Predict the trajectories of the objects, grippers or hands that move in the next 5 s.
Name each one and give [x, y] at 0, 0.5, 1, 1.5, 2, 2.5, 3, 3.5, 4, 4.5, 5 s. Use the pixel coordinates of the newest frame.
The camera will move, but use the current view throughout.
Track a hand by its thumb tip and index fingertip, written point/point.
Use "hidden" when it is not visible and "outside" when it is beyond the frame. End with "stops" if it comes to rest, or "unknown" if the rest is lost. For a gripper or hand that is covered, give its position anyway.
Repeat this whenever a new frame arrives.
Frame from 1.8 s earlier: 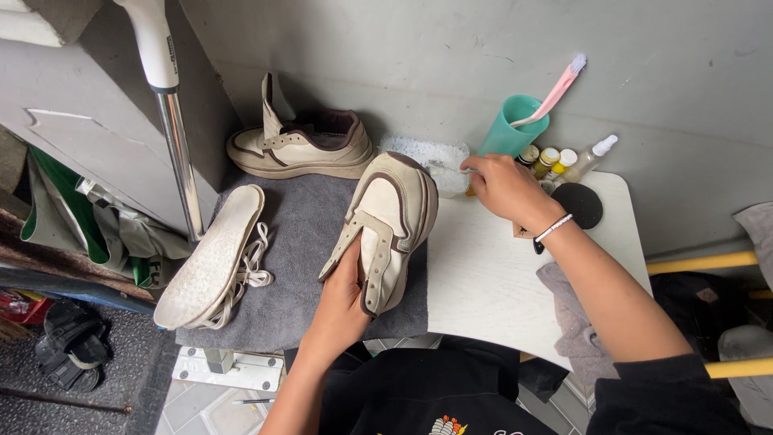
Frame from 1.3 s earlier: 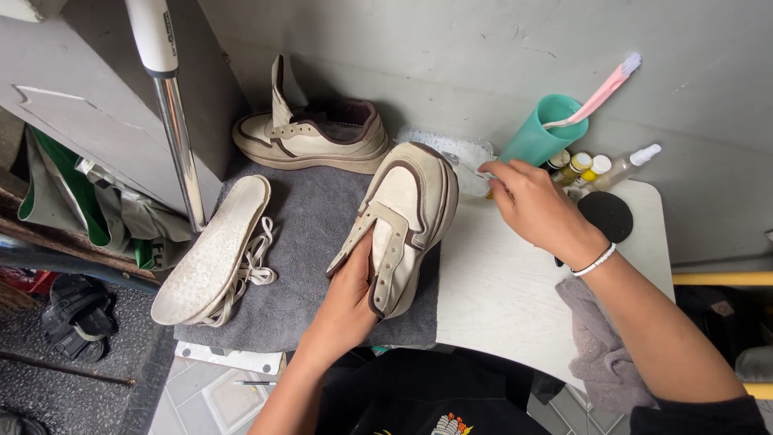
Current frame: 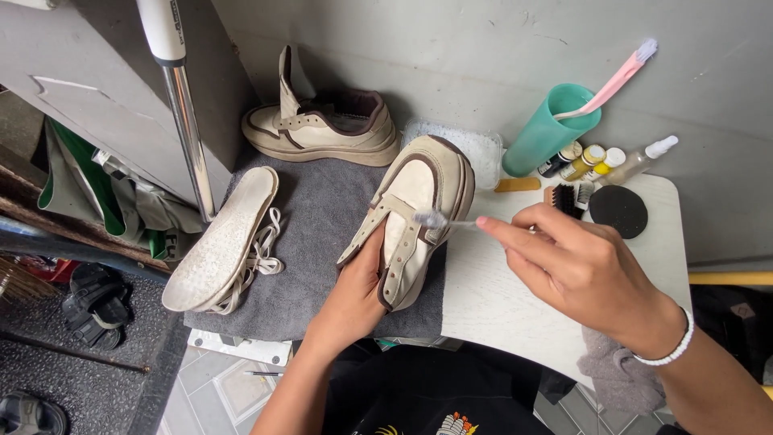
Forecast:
beige sneaker with brown trim: [413, 217] [414, 218] [415, 218] [420, 223] [418, 224] [417, 222] [421, 225] [424, 221] [429, 225] [427, 222] [415, 219]
clear toothbrush: [471, 224] [478, 218] [487, 199] [482, 231] [486, 232] [485, 222] [491, 211] [479, 235] [480, 243] [476, 257] [537, 151]
left hand: [414, 261]/[398, 204] [411, 260]/[403, 205] [409, 264]/[402, 209] [412, 267]/[406, 212] [410, 265]/[405, 210] [410, 265]/[407, 210] [412, 269]/[409, 213] [420, 262]/[411, 207] [431, 264]/[418, 206] [435, 265]/[416, 204] [414, 255]/[402, 202]
right hand: [519, 231]/[485, 219] [521, 233]/[492, 212] [531, 214]/[504, 201] [527, 241]/[493, 225] [528, 248]/[494, 226] [525, 232]/[497, 219] [531, 229]/[505, 211] [528, 251]/[492, 231] [524, 254]/[494, 243] [524, 269]/[489, 256] [571, 172]/[549, 164]

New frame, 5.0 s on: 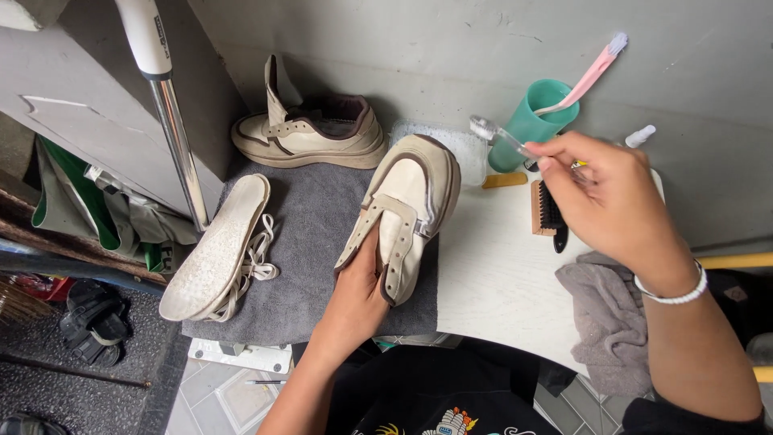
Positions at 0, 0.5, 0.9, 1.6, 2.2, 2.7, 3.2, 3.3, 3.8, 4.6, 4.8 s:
clear toothbrush: [517, 145] [484, 158] [501, 142] [460, 218] [461, 235] [457, 232] [463, 219] [457, 230] [461, 241] [469, 213] [466, 221]
left hand: [404, 251]/[390, 200] [404, 246]/[381, 196] [408, 240]/[388, 189] [410, 245]/[397, 193] [419, 249]/[405, 193] stops
right hand: [550, 163]/[529, 156] [502, 166]/[492, 162] [514, 152]/[501, 141] [498, 226]/[468, 211] [501, 241]/[470, 230] [498, 241]/[465, 228] [500, 231]/[472, 214] [494, 241]/[464, 223] [494, 249]/[468, 239] [509, 211]/[485, 199] [497, 232]/[472, 216]

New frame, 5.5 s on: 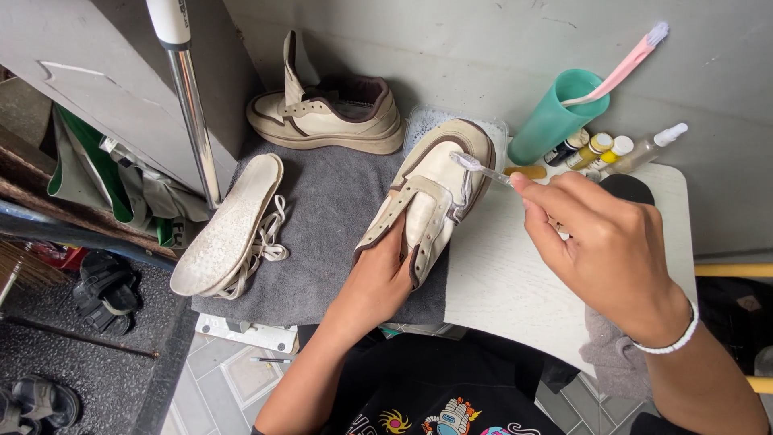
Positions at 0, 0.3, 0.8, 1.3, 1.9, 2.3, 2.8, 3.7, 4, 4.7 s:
beige sneaker with brown trim: [430, 201] [429, 200] [430, 200] [428, 203] [418, 206] [405, 203] [394, 202] [407, 203] stops
clear toothbrush: [502, 178] [488, 198] [483, 205] [498, 194] [486, 199] [468, 216] [507, 151] [528, 129] [467, 188] [480, 174]
left hand: [419, 236]/[413, 184] [428, 234]/[419, 180] [427, 236]/[415, 181] [424, 237]/[423, 188] [413, 239]/[411, 190] [397, 234]/[402, 189] [382, 228]/[395, 199] [396, 228]/[403, 188] stops
right hand: [525, 205]/[507, 195] [516, 212]/[501, 200] [518, 219]/[495, 205] [531, 207]/[511, 195] [515, 216]/[499, 210] [502, 220]/[481, 215] [523, 162]/[517, 160] [557, 143]/[540, 134] [498, 196]/[479, 184] [509, 185]/[491, 173]

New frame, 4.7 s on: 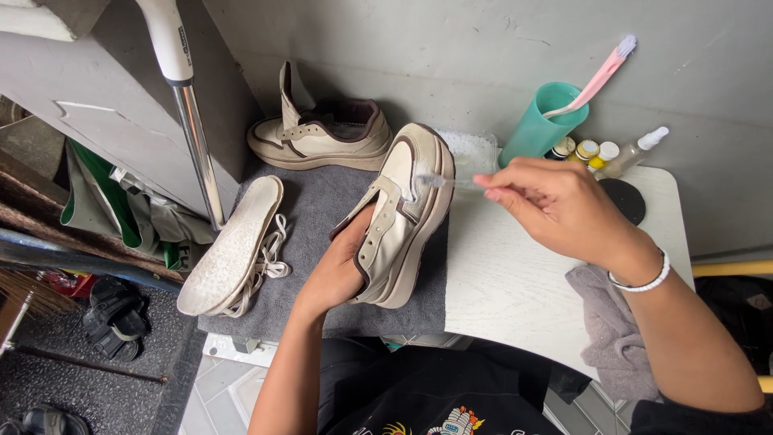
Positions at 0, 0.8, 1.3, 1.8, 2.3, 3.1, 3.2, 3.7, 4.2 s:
clear toothbrush: [467, 184] [465, 178] [451, 218] [456, 207] [455, 212] [451, 212] [452, 211] [453, 213] [455, 206]
left hand: [393, 235]/[400, 201] [380, 231]/[400, 208] [389, 231]/[408, 211] [384, 232]/[403, 211] [377, 229]/[398, 205] [385, 231]/[402, 202] [381, 231]/[398, 202] [384, 235]/[399, 206] [392, 232]/[400, 196]
right hand: [496, 193]/[477, 183] [489, 183]/[482, 192] [474, 213]/[467, 226] [479, 205]/[476, 217] [473, 209]/[473, 218] [475, 209]/[471, 218] [476, 210]/[468, 216] [474, 215]/[467, 225] [478, 208]/[466, 215]

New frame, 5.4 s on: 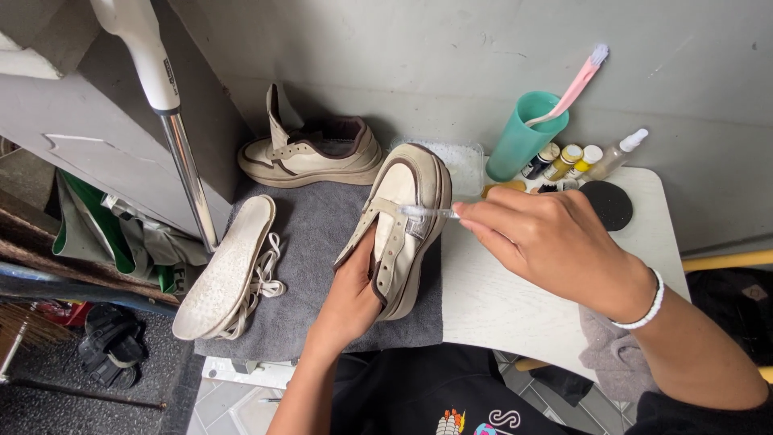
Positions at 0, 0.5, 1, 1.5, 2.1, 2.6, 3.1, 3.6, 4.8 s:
beige sneaker with brown trim: [400, 228] [402, 227] [403, 227] [397, 231] [367, 230] [364, 228] [372, 227] [380, 230] [378, 230]
clear toothbrush: [448, 213] [439, 201] [437, 198] [456, 185] [437, 194] [465, 166] [472, 164] [431, 178] [429, 207]
left hand: [401, 249]/[393, 207] [409, 256]/[398, 211] [409, 254]/[401, 208] [390, 253]/[396, 215] [362, 248]/[376, 218] [348, 245]/[365, 219] [357, 250]/[375, 223] [379, 255]/[380, 218] [376, 252]/[383, 216]
right hand: [471, 219]/[465, 226] [459, 211]/[454, 200] [455, 207]/[454, 198] [479, 191]/[476, 189] [460, 195]/[456, 205] [477, 166]/[473, 173] [486, 168]/[480, 168] [454, 183]/[441, 172] [451, 214]/[450, 215]

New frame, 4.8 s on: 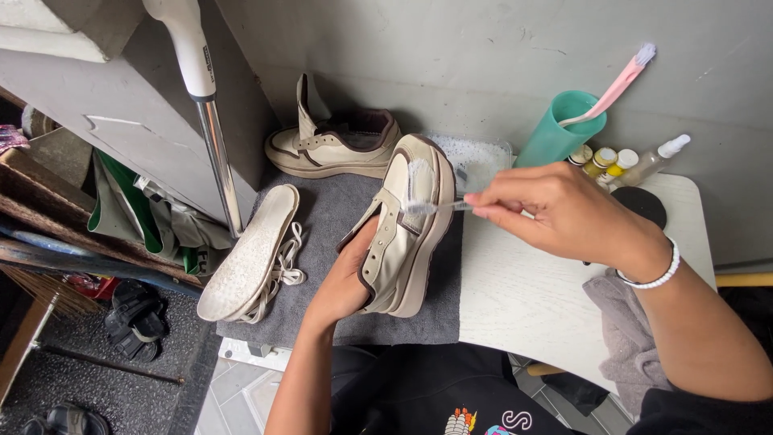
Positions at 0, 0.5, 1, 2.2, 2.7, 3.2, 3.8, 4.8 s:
clear toothbrush: [458, 205] [457, 204] [464, 189] [451, 215] [455, 210] [453, 216] [455, 205] [495, 178]
left hand: [401, 247]/[408, 211] [399, 246]/[407, 211] [402, 250]/[406, 213] [390, 243]/[407, 212] [387, 242]/[404, 213] [386, 238]/[405, 210] [394, 242]/[410, 209] [395, 253]/[409, 216]
right hand: [480, 214]/[479, 214] [478, 212]/[484, 217] [483, 200]/[476, 189] [474, 219]/[475, 230] [476, 212]/[475, 220] [475, 218]/[477, 227] [477, 209]/[478, 220] [509, 180]/[506, 179]

